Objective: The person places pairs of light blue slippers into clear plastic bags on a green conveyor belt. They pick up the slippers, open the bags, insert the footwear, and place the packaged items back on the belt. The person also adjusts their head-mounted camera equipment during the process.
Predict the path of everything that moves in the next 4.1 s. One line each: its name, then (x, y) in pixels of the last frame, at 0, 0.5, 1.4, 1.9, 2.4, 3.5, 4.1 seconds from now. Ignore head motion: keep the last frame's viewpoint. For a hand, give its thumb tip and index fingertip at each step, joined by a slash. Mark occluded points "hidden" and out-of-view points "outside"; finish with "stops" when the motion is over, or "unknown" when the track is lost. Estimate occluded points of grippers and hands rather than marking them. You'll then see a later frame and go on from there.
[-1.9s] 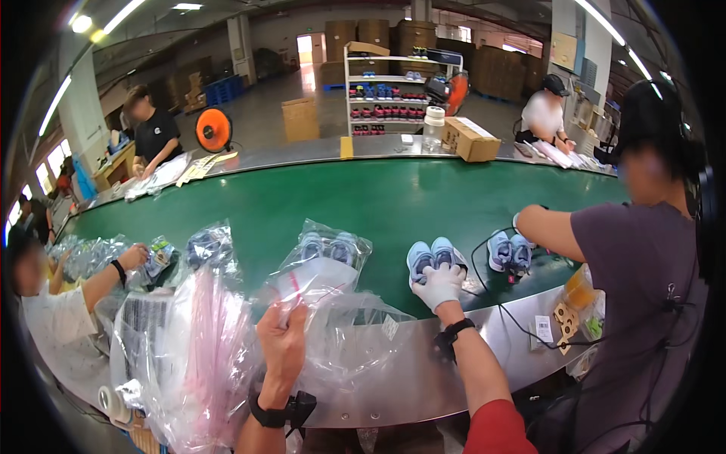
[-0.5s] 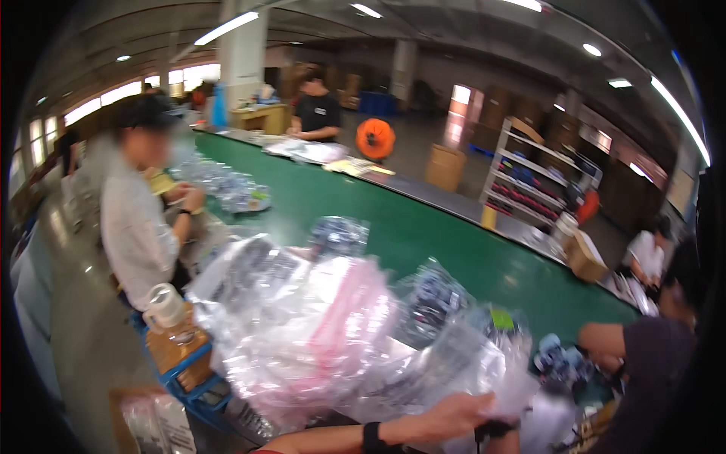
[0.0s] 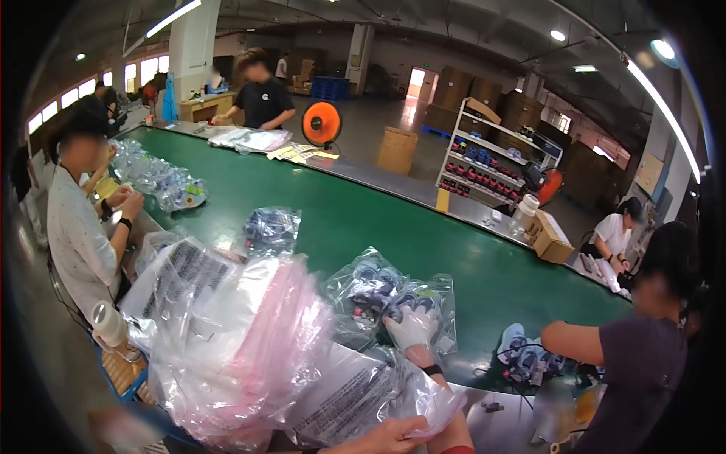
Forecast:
bunch of clear plastic bags: (380, 397) (366, 388) (386, 393) (372, 384) (374, 383) (417, 403) (426, 357)
pair of light blue shoes: (520, 350) (520, 350) (520, 350) (520, 350) (501, 343) (460, 406) (443, 291)
clear plastic bag: (417, 312) (405, 301) stops
clear plastic bag: hidden hidden (405, 396) (392, 394) (403, 385) (445, 399) (443, 302)
left hand: (425, 437)/(423, 433) (369, 366)/(374, 362) (371, 400)/(370, 401) (341, 360)/(335, 372) (347, 368)/(343, 375) (455, 434)/(464, 429) (436, 392)/(426, 386)
right hand: (390, 319)/(406, 310) (417, 375)/(406, 366) (376, 392)/(378, 382) (461, 340)/(469, 329) (477, 354)/(492, 352) (385, 419)/(389, 403) (415, 299)/(417, 297)

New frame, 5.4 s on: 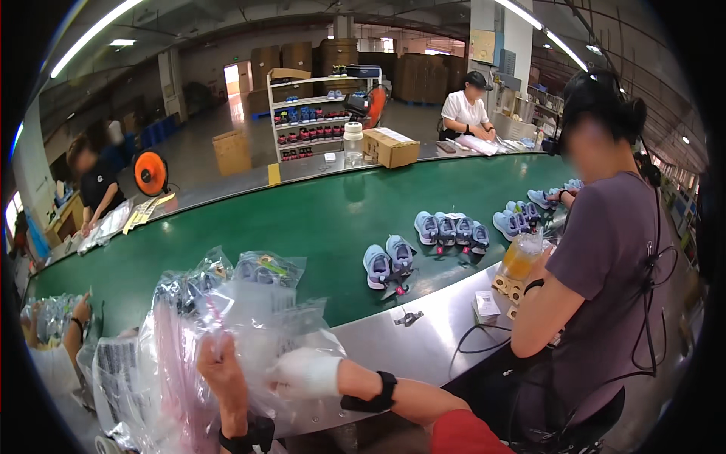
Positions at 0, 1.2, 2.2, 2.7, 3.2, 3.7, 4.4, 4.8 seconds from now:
bunch of clear plastic bags: (267, 340) (277, 354) (316, 327) (272, 370) (280, 374) (303, 362) (305, 379) (276, 387)
pair of light blue shoes: (388, 262) (345, 348) (302, 274) (215, 305) stops
clear plastic bag: (289, 346) (298, 362) (304, 292) (216, 309) stops
clear plastic bag: hidden hidden hidden hidden (293, 366) (320, 360) (313, 376) (286, 385)
left hand: (223, 336)/(227, 342) (249, 330)/(253, 331) (345, 358)/(332, 353) (268, 357)/(275, 361) (237, 364)/(243, 369) (306, 376)/(305, 382) (285, 380)/(294, 383) (255, 386)/(260, 391)
right hand: (280, 379)/(275, 373) (434, 357)/(378, 312) (300, 297)/(295, 289) (313, 360)/(312, 360) (339, 340)/(341, 327) (301, 364)/(303, 360) (329, 410)/(328, 403) (332, 370)/(327, 375)

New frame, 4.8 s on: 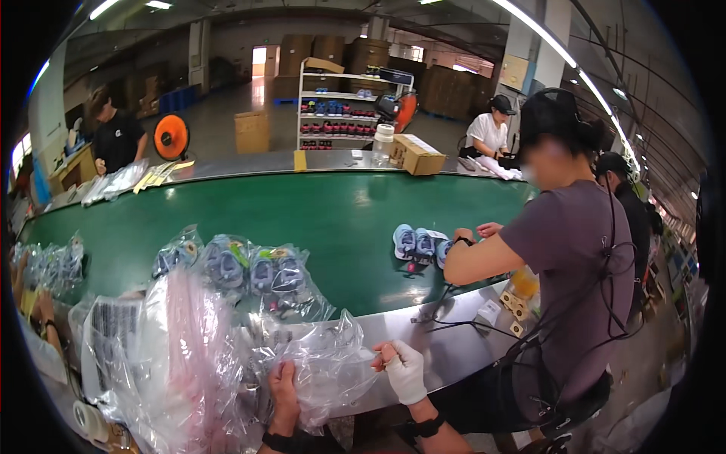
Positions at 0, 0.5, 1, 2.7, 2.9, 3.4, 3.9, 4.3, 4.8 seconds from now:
bunch of clear plastic bags: (318, 363) (311, 358) (322, 345) (331, 322) (334, 307) (329, 316) (326, 327) (348, 294) (324, 332)
pair of light blue shoes: (414, 244) (414, 244) (414, 244) (402, 239) (392, 239) (417, 240) (375, 310) (339, 289) (348, 249)
clear plastic bag: (329, 361) (339, 361) (348, 351) (368, 308) (377, 276) (366, 296) (382, 299) (367, 286) (349, 254)
left hand: (289, 362)/(294, 367) (275, 361)/(278, 354) (279, 355)/(281, 351) (292, 305)/(294, 316) (304, 289)/(304, 304) (304, 288)/(308, 298) (372, 275)/(369, 277) (373, 327)/(364, 334) (315, 293)/(321, 299)
right hand: (386, 345)/(375, 352) (368, 350)/(368, 351) (363, 337)/(363, 336) (381, 258)/(385, 252) (372, 259)/(383, 251) (464, 248)/(426, 237) (344, 357)/(331, 343) (310, 291)/(307, 279) (337, 309)/(324, 315)

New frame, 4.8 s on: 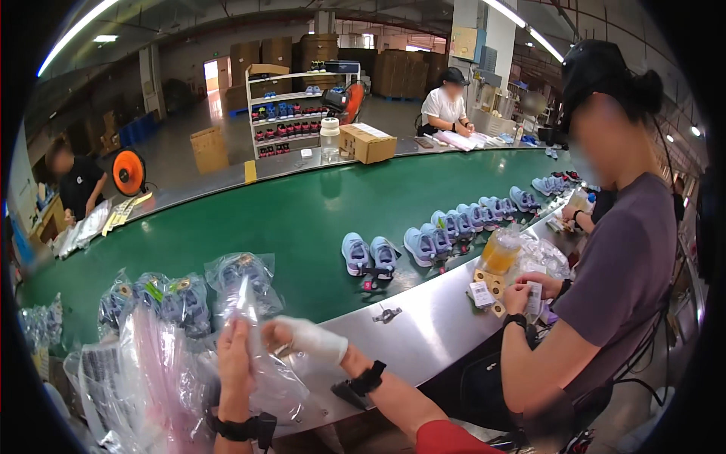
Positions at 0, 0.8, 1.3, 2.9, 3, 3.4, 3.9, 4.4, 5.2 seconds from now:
bunch of clear plastic bags: (261, 358) (293, 346) (282, 327) (285, 347) (282, 343) (293, 311) (289, 376) (313, 367) (292, 362)
pair of light blue shoes: (370, 255) (370, 255) (362, 252) (311, 327) (315, 324) (269, 244) (239, 278) stops
clear plastic bag: hidden (307, 336) (302, 310) (309, 327) (312, 328) (275, 256) (241, 284) stops
clear plastic bag: hidden hidden hidden hidden hidden hidden (296, 365) (317, 359) (305, 357)
left hand: (242, 320)/(249, 325) (284, 371)/(283, 372) (256, 317)/(255, 328) (342, 362)/(340, 360) (337, 362)/(335, 360) (316, 330)/(314, 332) (244, 338)/(255, 339) (371, 409)/(372, 400) (295, 376)/(301, 387)
right hand: (270, 333)/(264, 338) (289, 346)/(291, 339) (347, 259)/(362, 246) (286, 367)/(285, 354) (284, 365)/(283, 352) (265, 270)/(273, 269) (327, 334)/(336, 334) (299, 375)/(292, 364) (343, 329)/(340, 332)

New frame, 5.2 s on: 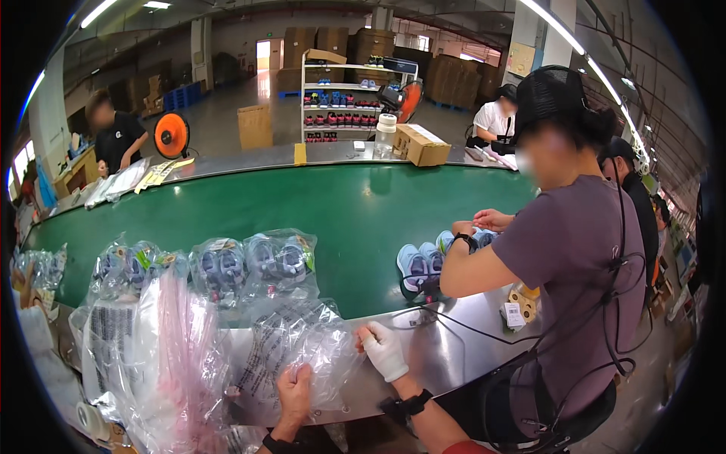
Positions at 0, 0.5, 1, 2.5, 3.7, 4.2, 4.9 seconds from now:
bunch of clear plastic bags: (304, 352) (297, 352) (297, 351) (280, 361) (270, 363) (272, 321) (269, 358)
pair of light blue shoes: (419, 267) (419, 267) (419, 267) (376, 272) (272, 336) (269, 279) (253, 283)
clear plastic bag: (318, 350) (311, 348) (310, 345) (291, 352) (283, 332) (271, 288) (258, 281)
left hand: (304, 366)/(307, 377) (296, 360)/(299, 375) (302, 358)/(309, 367) (288, 362)/(295, 371) (351, 377)/(349, 373) (303, 339)/(301, 338) (225, 333)/(231, 344)
right hand: (362, 329)/(357, 331) (364, 328)/(357, 329) (372, 324)/(366, 327) (375, 294)/(388, 282) (315, 362)/(311, 351) (288, 297)/(294, 295) (326, 331)/(333, 324)

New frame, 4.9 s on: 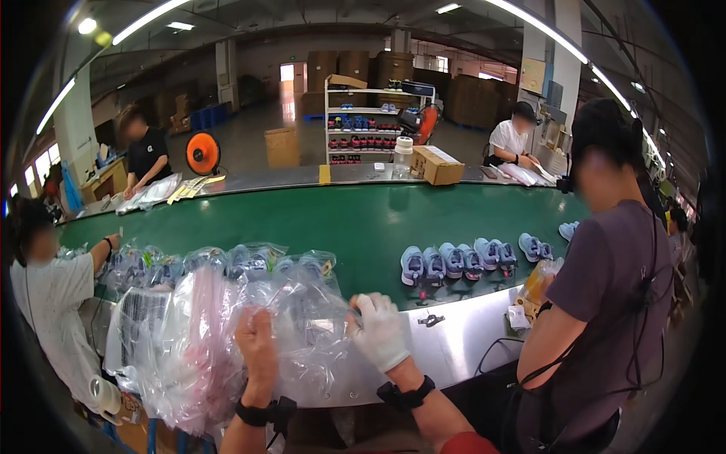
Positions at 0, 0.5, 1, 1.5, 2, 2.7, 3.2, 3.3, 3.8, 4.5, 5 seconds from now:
bunch of clear plastic bags: (301, 335) (327, 309) (329, 305) (319, 321) (306, 316) (320, 310) (344, 297) (341, 308) (318, 342) (342, 324) (357, 309)
pair of light blue shoes: (422, 266) (422, 266) (415, 263) (408, 266) (386, 303) (340, 305) (348, 274) (328, 252) (314, 262) stops
pair of light blue shoes: (459, 261) (459, 261) (459, 261) (459, 261) (459, 261) (459, 261) (459, 261) (459, 261) (459, 261) (459, 261) (438, 252)
clear plastic bag: (315, 329) (339, 303) (342, 313) (334, 323) (318, 318) (333, 295) (342, 284) (328, 266) (321, 267) stops
left hand: (264, 311)/(268, 322) (324, 337)/(328, 335) (312, 297)/(310, 299) (307, 314)/(307, 317) (302, 289)/(305, 291) (369, 321)/(368, 322) (378, 333)/(372, 327) (365, 328)/(359, 326) (301, 302)/(311, 310) (363, 366)/(367, 363) (323, 305)/(321, 308)
right hand: (353, 314)/(359, 307) (326, 332)/(330, 328) (393, 282)/(406, 269) (392, 284)/(404, 277) (426, 297)/(401, 289) (334, 346)/(331, 332) (336, 298)/(338, 285) (327, 278)/(330, 265) (344, 324)/(341, 328) (347, 328)/(347, 321) (400, 258)/(409, 249)

